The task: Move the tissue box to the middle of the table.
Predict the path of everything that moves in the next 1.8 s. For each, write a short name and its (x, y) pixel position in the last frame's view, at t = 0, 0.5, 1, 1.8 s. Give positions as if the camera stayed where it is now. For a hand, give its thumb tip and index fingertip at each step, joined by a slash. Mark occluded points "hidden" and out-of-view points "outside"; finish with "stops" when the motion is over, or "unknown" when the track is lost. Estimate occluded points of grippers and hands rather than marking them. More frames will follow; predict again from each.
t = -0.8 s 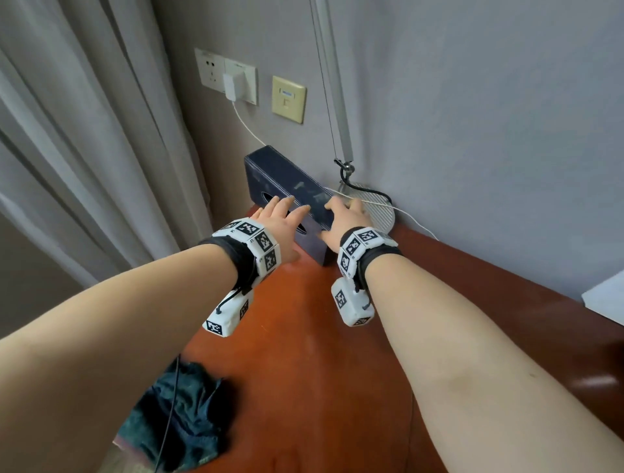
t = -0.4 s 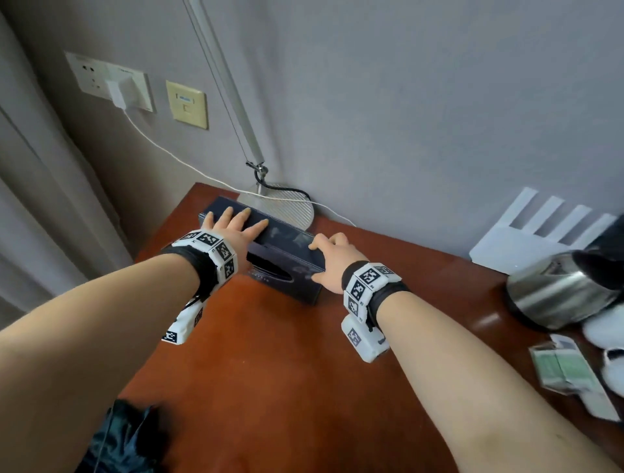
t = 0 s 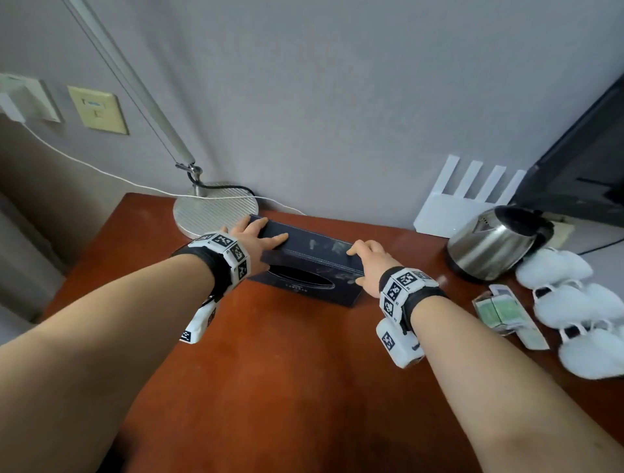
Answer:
dark blue tissue box: (304, 263) (376, 262) (391, 242) (383, 234)
left hand: (272, 264)/(285, 231) (335, 252)/(358, 235) (352, 217)/(363, 208) (356, 239)/(351, 215)
right hand: (359, 279)/(349, 254) (438, 279)/(417, 253) (452, 243)/(427, 221) (418, 247)/(417, 231)

